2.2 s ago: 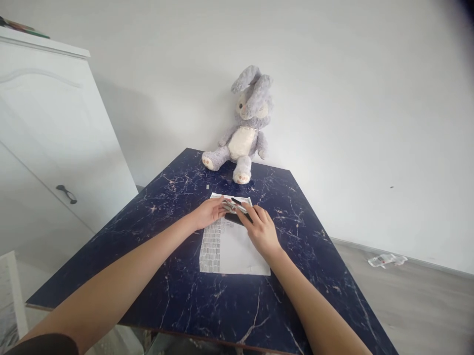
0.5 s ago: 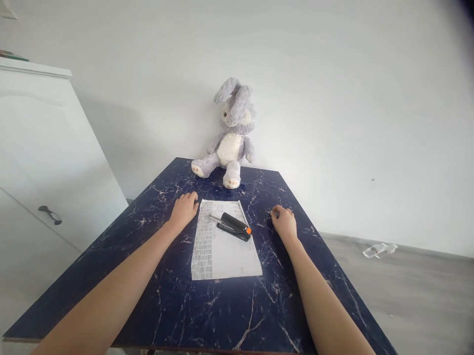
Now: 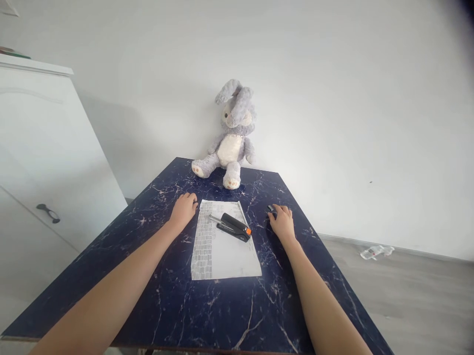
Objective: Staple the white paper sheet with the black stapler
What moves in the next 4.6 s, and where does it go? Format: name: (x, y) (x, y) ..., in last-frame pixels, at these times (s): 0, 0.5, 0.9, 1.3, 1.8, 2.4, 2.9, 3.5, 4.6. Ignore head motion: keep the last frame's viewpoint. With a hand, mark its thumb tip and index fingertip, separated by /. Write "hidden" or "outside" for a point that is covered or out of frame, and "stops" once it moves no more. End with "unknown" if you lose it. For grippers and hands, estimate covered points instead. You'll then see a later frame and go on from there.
black stapler: (234, 228) (232, 226) (232, 226) (232, 225) (232, 225) (233, 226) (239, 224) (243, 222) (252, 223)
white paper sheet: (225, 242) (225, 242) (225, 242) (225, 242) (225, 242) (225, 242) (225, 242) (225, 242) (217, 232)
small strip of staples: hidden (205, 206) (209, 203) (216, 214) (215, 217) hidden hidden hidden hidden
left hand: (195, 204)/(198, 203) (205, 200)/(206, 200) (210, 202)/(211, 199) (217, 216)/(222, 214) (221, 221)/(222, 219) (221, 224)/(221, 220) (215, 224)/(219, 223) (228, 227)/(226, 221) (219, 232)/(236, 232)
right hand: (271, 211)/(270, 206) (233, 233)/(230, 219) (235, 232)/(231, 220) (235, 232)/(231, 220) (235, 232)/(232, 221) (235, 232)/(231, 220) (240, 228)/(238, 219) (243, 226)/(243, 217) (250, 229)/(248, 224)

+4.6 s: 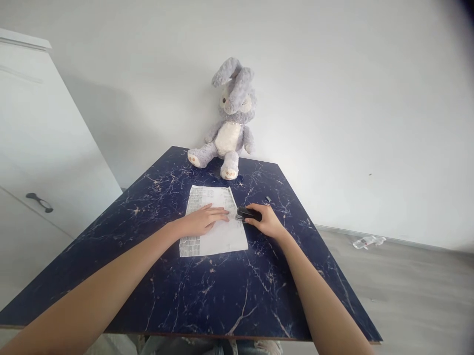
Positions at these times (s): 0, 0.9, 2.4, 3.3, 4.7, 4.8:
black stapler: (249, 214) (238, 217) (218, 209) (236, 242) stops
white paper sheet: (213, 222) (209, 221) (208, 223) (269, 255) (219, 243) (217, 243)
left hand: (215, 222)/(232, 223) (209, 224)/(233, 227) (193, 193)/(196, 188) (174, 192)/(163, 199) (167, 181)/(160, 191) (184, 188)/(177, 194)
right hand: (247, 220)/(245, 215) (241, 207)/(242, 219) (220, 214)/(222, 211) (254, 209)/(258, 199) (217, 211)/(208, 204) (214, 212)/(205, 205)

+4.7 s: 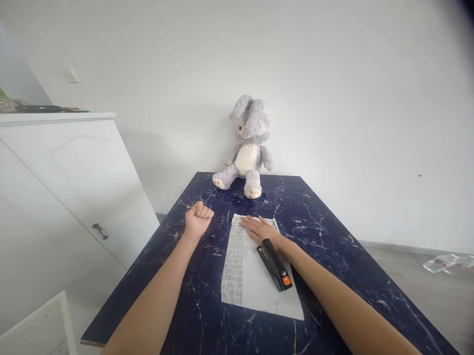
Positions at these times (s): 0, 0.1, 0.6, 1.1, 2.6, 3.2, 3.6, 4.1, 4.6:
black stapler: (274, 264) (274, 264) (268, 264) (258, 242) (254, 227) (259, 235) stops
small strip of staples: hidden hidden hidden hidden hidden (237, 215) (252, 231) (257, 235) (303, 220)
left hand: (203, 207)/(197, 216) (217, 211)/(211, 217) (232, 231)/(230, 235) (230, 229)/(228, 233) (243, 219)/(245, 219) (237, 214)/(239, 211) (253, 231)/(245, 226) (256, 235)/(247, 230) (201, 218)/(210, 208)
right hand: (248, 232)/(238, 224) (246, 233)/(235, 225) (262, 265)/(267, 254) (263, 248)/(254, 237) (266, 234)/(250, 228) (260, 239)/(262, 236) (262, 236)/(254, 230) (264, 236)/(257, 238) (307, 219)/(310, 222)

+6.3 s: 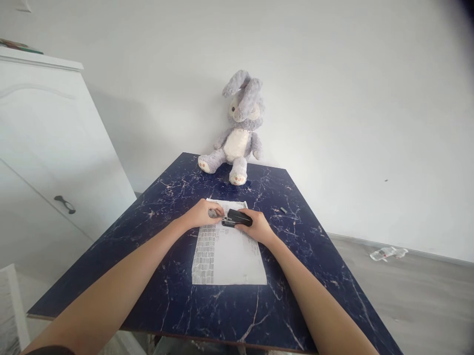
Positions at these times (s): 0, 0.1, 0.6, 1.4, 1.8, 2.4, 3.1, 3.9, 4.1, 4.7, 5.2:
left hand: (221, 220)/(225, 217) (221, 219)/(226, 218) (223, 219)/(226, 219) (213, 196)/(214, 195) (208, 243)/(215, 234) (217, 201)/(220, 202) (222, 208)/(224, 206) (225, 216)/(223, 218) (226, 217)/(224, 218) (216, 220)/(219, 219) (224, 216)/(224, 216)

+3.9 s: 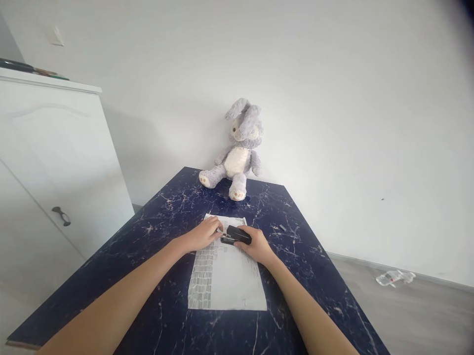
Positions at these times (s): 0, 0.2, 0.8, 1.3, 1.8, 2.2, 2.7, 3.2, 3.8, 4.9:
black stapler: (236, 236) (237, 235) (237, 237) (238, 237) (262, 226) (264, 235) (256, 241) (250, 240) (257, 243) (237, 241)
white paper sheet: (226, 264) (226, 264) (226, 264) (226, 264) (228, 261) (221, 255) (220, 254) (224, 256) stops
left hand: (224, 233)/(222, 235) (225, 234)/(224, 235) (216, 237)/(219, 236) (224, 233)/(224, 233) (233, 247)/(237, 234) (228, 247)/(233, 231) (234, 261)/(243, 255) (236, 270)/(251, 260) (236, 271)/(248, 263) unknown
right hand: (237, 243)/(235, 232) (238, 243)/(236, 232) (237, 244)/(236, 234) (232, 244)/(234, 235) (254, 231)/(257, 225) (261, 240)/(262, 234) (252, 251)/(254, 243) (250, 227)/(251, 239) (245, 233)/(247, 239) (236, 246)/(239, 244)

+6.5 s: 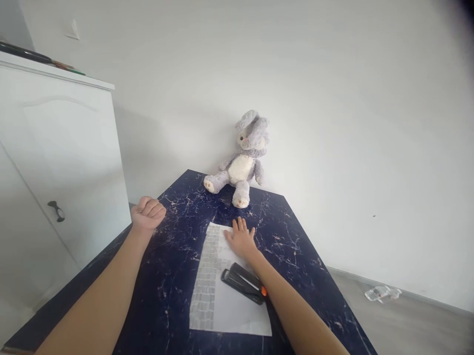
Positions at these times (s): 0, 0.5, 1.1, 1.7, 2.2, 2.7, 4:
black stapler: (244, 283) (244, 283) (244, 283) (244, 283) (244, 283) (244, 283) (273, 243)
white paper sheet: (227, 279) (172, 263) (201, 267) (230, 271) (230, 272) (231, 270) (233, 269)
left hand: (146, 204)/(143, 211) (146, 208)/(144, 213) (157, 212)/(151, 216) (205, 226)/(204, 225) (214, 240)/(214, 246) (220, 239)/(227, 244) (234, 256)/(241, 247)
right hand: (227, 230)/(234, 220) (180, 220)/(179, 211) unknown

